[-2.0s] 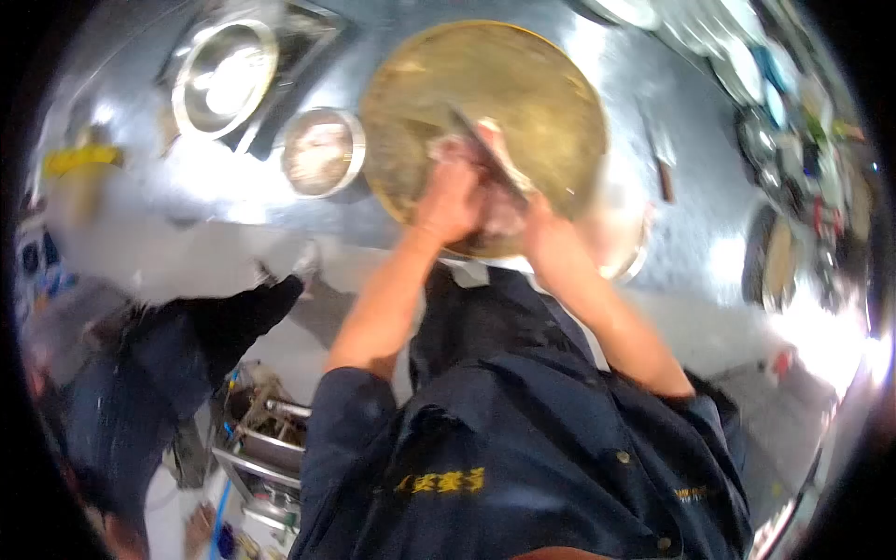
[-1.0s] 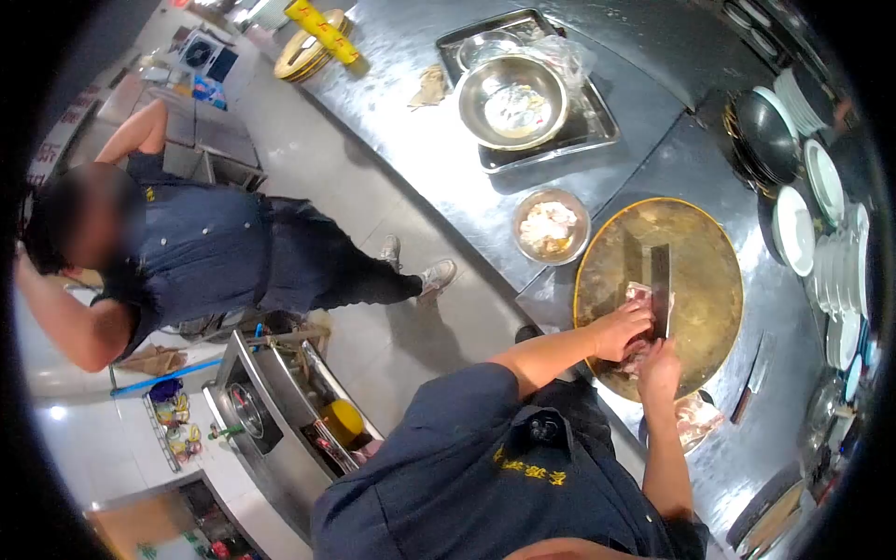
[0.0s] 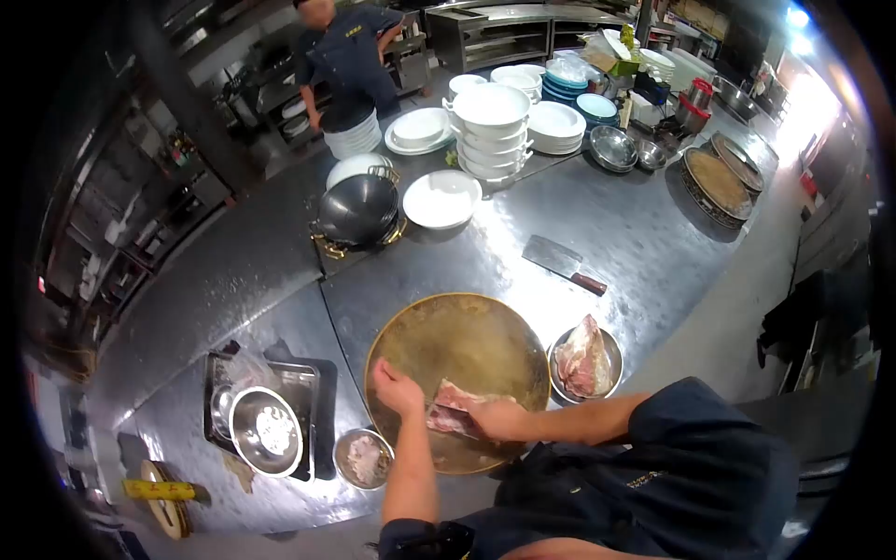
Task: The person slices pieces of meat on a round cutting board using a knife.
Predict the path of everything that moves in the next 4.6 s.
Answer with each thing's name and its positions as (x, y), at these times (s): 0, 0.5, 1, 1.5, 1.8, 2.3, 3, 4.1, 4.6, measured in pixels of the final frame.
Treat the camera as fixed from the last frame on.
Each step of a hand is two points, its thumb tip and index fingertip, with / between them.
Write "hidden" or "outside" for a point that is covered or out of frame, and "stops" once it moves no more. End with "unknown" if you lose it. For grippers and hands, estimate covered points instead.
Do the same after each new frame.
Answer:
large steel cleaver: (442, 410) (435, 406) (452, 413) (478, 412) (479, 413) (473, 412) (495, 414) (499, 398) (467, 389)
pink streaky pork chunk: (448, 421) (448, 421) (452, 423) (481, 425) (481, 425) (481, 425) (474, 428) (427, 407) (450, 395)
left hand: (384, 365)/(381, 362) (375, 369)/(370, 365) (471, 412)/(439, 411) (410, 379)/(414, 371) (416, 381)/(420, 375) (417, 377)/(421, 372) (472, 423)/(458, 409) (434, 415)/(413, 394) (451, 408)/(444, 397)
right hand: (476, 416)/(466, 409) (472, 414)/(459, 403) (498, 423)/(496, 412) (522, 428)/(526, 415) (523, 426)/(527, 416) (516, 424)/(520, 415) (544, 426)/(546, 414) (536, 414)/(537, 404) (511, 400)/(521, 397)

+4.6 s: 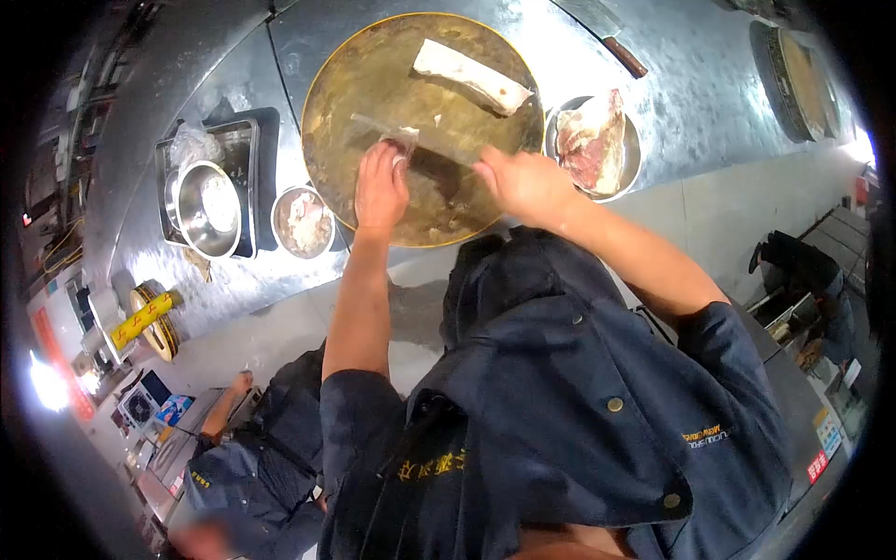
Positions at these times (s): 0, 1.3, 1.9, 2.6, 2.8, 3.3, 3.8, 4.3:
large steel cleaver: (417, 140) (370, 126) (397, 137) (360, 126) (407, 141) (403, 144) (400, 144) (394, 144)
right hand: (479, 169)/(496, 167) (420, 149)/(439, 149) (452, 160)/(476, 163) (406, 145)/(428, 147) (452, 161)/(475, 166) (457, 168)/(473, 166) (454, 163)/(480, 172) (444, 164)/(470, 167)

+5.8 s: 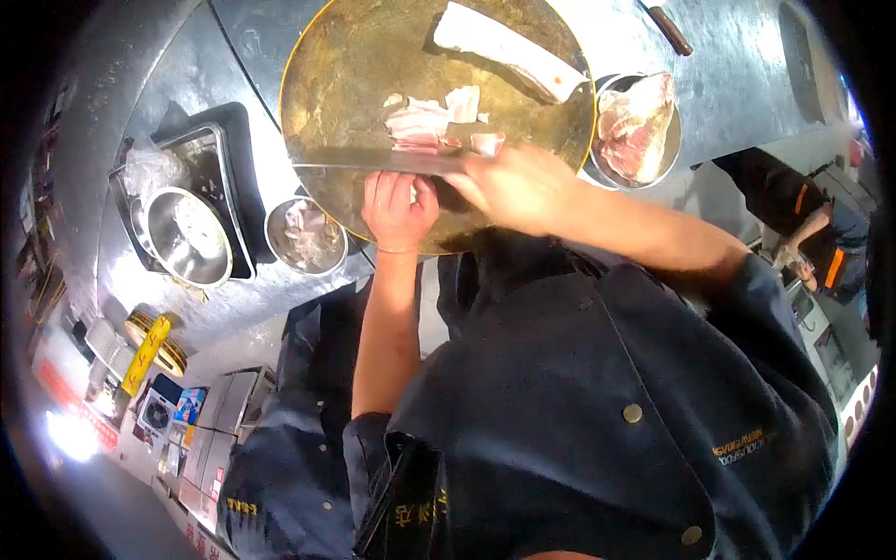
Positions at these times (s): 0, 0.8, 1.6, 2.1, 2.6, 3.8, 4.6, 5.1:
large steel cleaver: (378, 161) (386, 164) (439, 163) (451, 152) (400, 161) (489, 165) (499, 168) (514, 194)
pink streaky pork chunk: (414, 192) (412, 194) (371, 201) (427, 168) hidden (395, 266) (433, 258) (437, 229)
pile of thin pork slices: (437, 122) (437, 122) (464, 95) (459, 90) stops
left hand: (415, 172)/(413, 167) (419, 176)/(416, 169) (401, 196)/(354, 196) (431, 186)/(433, 172) (430, 183)/(428, 164) (400, 269)/(380, 251) (410, 264)/(421, 237) (416, 218)/(400, 189)
right hand: (457, 183)/(481, 177) (462, 190)/(482, 178) (511, 186)/(530, 184) (519, 182)/(539, 179) (479, 197)/(499, 189) (560, 204)/(561, 179) (561, 202)/(568, 181) (567, 215)/(569, 190)

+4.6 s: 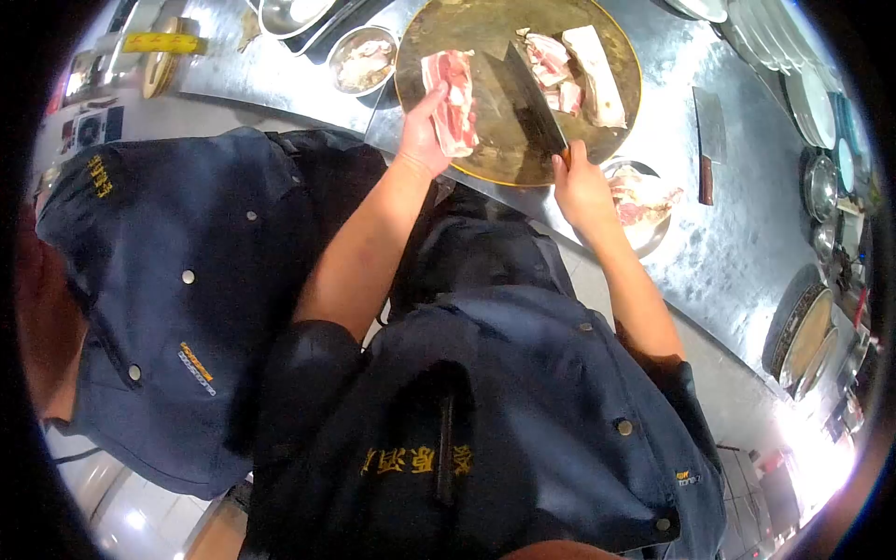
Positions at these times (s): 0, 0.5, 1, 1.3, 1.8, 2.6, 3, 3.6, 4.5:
large steel cleaver: (539, 101) (535, 116) (532, 113) (527, 114) (535, 83) (535, 62) (535, 63) (523, 70) (523, 57)
pink streaky pork chunk: (451, 102) (465, 105) (478, 97) (468, 103) (466, 65) (491, 60) (494, 65) (489, 73) (487, 74)
left hand: (440, 83)/(459, 86) (466, 78)/(473, 67) (486, 72)/(497, 59) (470, 84)/(481, 76) (482, 65)/(478, 52) (498, 77)/(489, 44) (491, 85)/(493, 59) (482, 80)/(501, 68) (485, 78)/(496, 69)
right hand: (555, 158)/(570, 154) (553, 164)/(566, 159) (546, 159)/(555, 157) (551, 160)/(562, 160) (561, 133)/(567, 128) (557, 115)/(566, 123) (557, 115)/(569, 123) (549, 140)/(567, 143) (545, 114)/(563, 119)

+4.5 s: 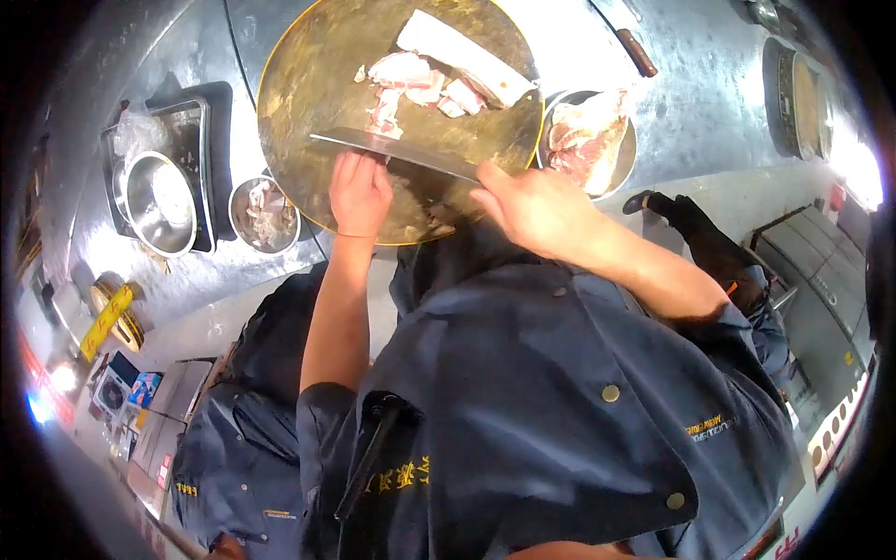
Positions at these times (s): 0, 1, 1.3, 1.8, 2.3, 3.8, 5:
large steel cleaver: (398, 151) (373, 149) (385, 150) (369, 141) (349, 143) (347, 144) (366, 143)
right hand: (468, 199)/(485, 179) (453, 189)/(473, 176) (457, 189)/(475, 172) (436, 175)/(448, 165) (429, 165)/(426, 151) (431, 168)/(428, 154) (443, 171)/(446, 157)

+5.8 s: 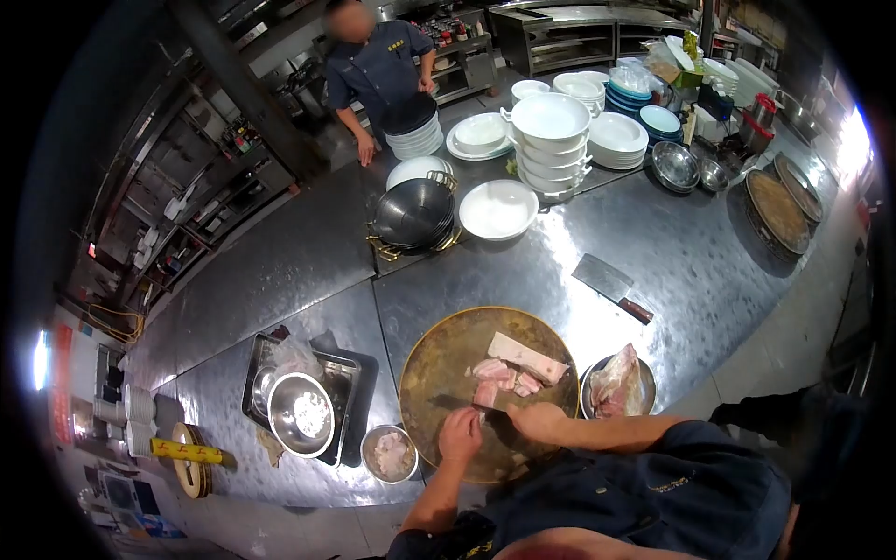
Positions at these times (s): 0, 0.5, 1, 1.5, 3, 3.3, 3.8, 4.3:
large steel cleaver: (470, 406) (474, 409) (475, 409) (468, 405) (475, 412) (453, 399) stops
right hand: (516, 422)/(518, 416) (515, 419)/(520, 414) (514, 428)/(527, 425) (508, 425)/(522, 422) (514, 429)/(530, 430) (490, 414)/(503, 415) stops

